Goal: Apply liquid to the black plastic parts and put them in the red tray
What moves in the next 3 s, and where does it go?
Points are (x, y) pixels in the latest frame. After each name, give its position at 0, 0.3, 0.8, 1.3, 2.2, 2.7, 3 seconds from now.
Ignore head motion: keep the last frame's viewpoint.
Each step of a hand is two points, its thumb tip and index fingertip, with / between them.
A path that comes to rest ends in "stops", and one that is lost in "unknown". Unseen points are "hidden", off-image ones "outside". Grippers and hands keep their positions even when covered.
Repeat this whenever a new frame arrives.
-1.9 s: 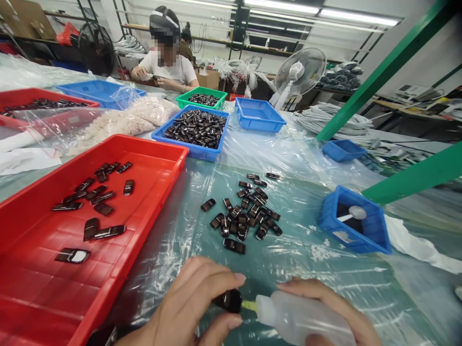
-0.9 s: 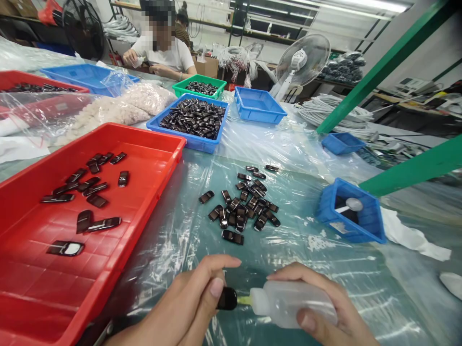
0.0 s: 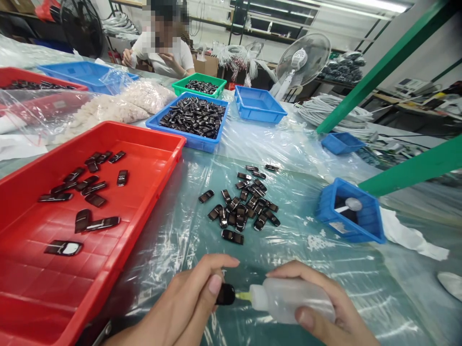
translucent squeeze bottle with yellow nozzle: (290, 301) (289, 244) (279, 244) stops
black plastic part: (224, 294) (215, 260) (223, 267) (231, 279) (197, 252) hidden hidden
black plastic part: (232, 236) (232, 236) (232, 236) (232, 236) (232, 236) (236, 239) (240, 245)
left hand: (215, 279)/(236, 262) (211, 260)/(227, 248) (218, 272)/(232, 256) (222, 283)/(238, 264) (177, 262)/(190, 226) (210, 253)/(230, 227) (224, 250)/(239, 243)
right hand: (299, 304)/(272, 282) (287, 249)/(276, 232) (249, 285)/(239, 267) (244, 276)/(244, 283) (262, 307)/(253, 287) (288, 249)/(295, 226) (274, 247)/(273, 235)

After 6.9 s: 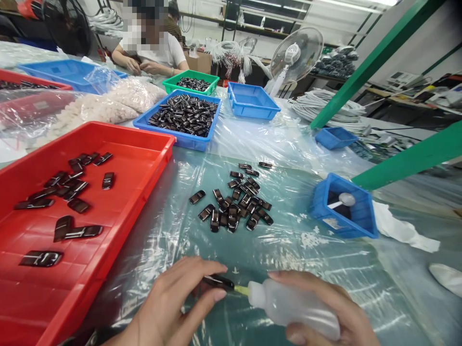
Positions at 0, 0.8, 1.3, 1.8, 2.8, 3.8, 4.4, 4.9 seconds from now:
black plastic part: (219, 283) (221, 282) (222, 281) (209, 260) (224, 292) (104, 202) (91, 191) (91, 191)
black plastic part: (206, 211) (206, 211) (206, 211) (206, 211) (206, 211) (206, 211) (203, 235) (198, 262)
black plastic part: (215, 221) (215, 221) (215, 221) (215, 221) (215, 221) (215, 221) (222, 238) (221, 246)
left hand: (217, 287)/(228, 270) (210, 288)/(232, 264) (208, 281)/(229, 264) (202, 259)/(216, 257) (218, 304)/(238, 291) (168, 253)/(156, 213) (202, 233)/(212, 232) (212, 253)/(204, 274)

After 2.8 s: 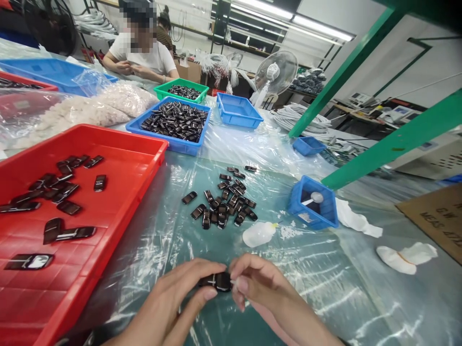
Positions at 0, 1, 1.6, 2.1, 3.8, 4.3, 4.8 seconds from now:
translucent squeeze bottle with yellow nozzle: (259, 234) (259, 234) (259, 234) (260, 237) (265, 280) stops
black plastic part: (216, 282) (98, 203) (85, 192) stops
black plastic part: (198, 211) (198, 211) (195, 231) (192, 254) (208, 270) (208, 273) (204, 273)
black plastic part: (206, 219) (206, 219) (213, 234) (212, 240) stops
left hand: (211, 287)/(228, 272) (168, 242)/(156, 208) (195, 230)/(204, 229) (205, 245)/(198, 265) (208, 275)/(219, 262) (213, 284)/(218, 268) (212, 276)/(216, 253)
right hand: (235, 275)/(233, 280) (251, 282)/(246, 289) (276, 242)/(281, 227) (253, 235)/(250, 221) (256, 294)/(253, 261) unknown

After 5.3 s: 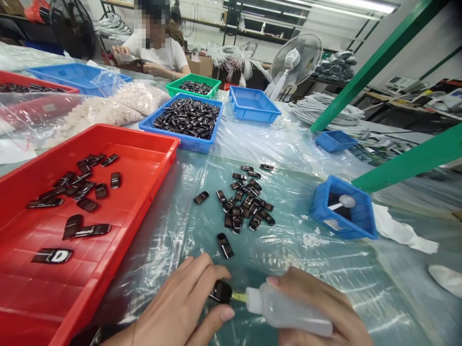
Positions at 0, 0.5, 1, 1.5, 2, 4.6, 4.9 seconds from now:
translucent squeeze bottle with yellow nozzle: (288, 310) (289, 308) (289, 301) (277, 247) stops
black plastic part: (220, 291) (223, 295) (222, 286) (203, 246) (199, 245) (202, 330) (202, 330)
left hand: (229, 309)/(234, 278) (223, 305)/(233, 284) (221, 292)/(231, 267) (200, 250)/(211, 259) (199, 245)/(211, 248) (209, 278)/(226, 267) (219, 288)/(225, 291)
right hand: (275, 331)/(267, 283) (276, 320)/(267, 278) (277, 304)/(272, 272) (274, 254)/(283, 235) (224, 256)/(215, 259) (234, 284)/(233, 300) (237, 285)/(234, 301)

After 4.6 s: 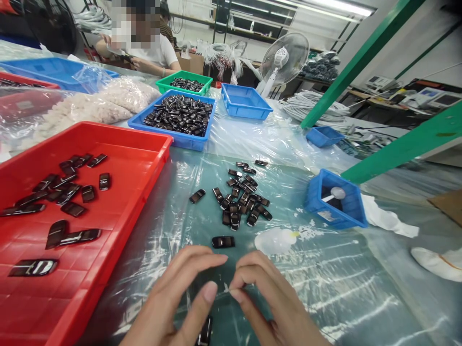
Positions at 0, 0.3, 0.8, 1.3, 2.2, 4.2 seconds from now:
black plastic part: (205, 331) (205, 331) (205, 331) (205, 331) (214, 286) (95, 215)
tiny white plastic insert: (227, 288) (227, 291) (236, 282) (244, 281) (241, 290) hidden
left hand: (210, 278)/(227, 265) (220, 287)/(227, 290) (214, 301)/(231, 302) (226, 317)/(224, 305) (213, 295)/(225, 277) (158, 275)/(174, 242)
right hand: (235, 282)/(235, 298) (238, 282)/(236, 300) (247, 278)/(246, 290) (241, 276)/(247, 294) (243, 286)/(244, 305) (294, 270)/(279, 286)

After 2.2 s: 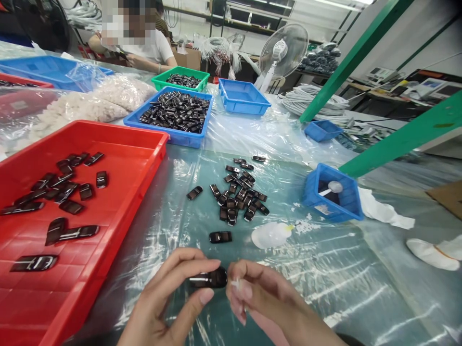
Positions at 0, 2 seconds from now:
black plastic part: (209, 279) (91, 213)
left hand: (208, 287)/(220, 270) (155, 270)/(170, 238)
right hand: (236, 279)/(238, 297) (285, 261)/(273, 277)

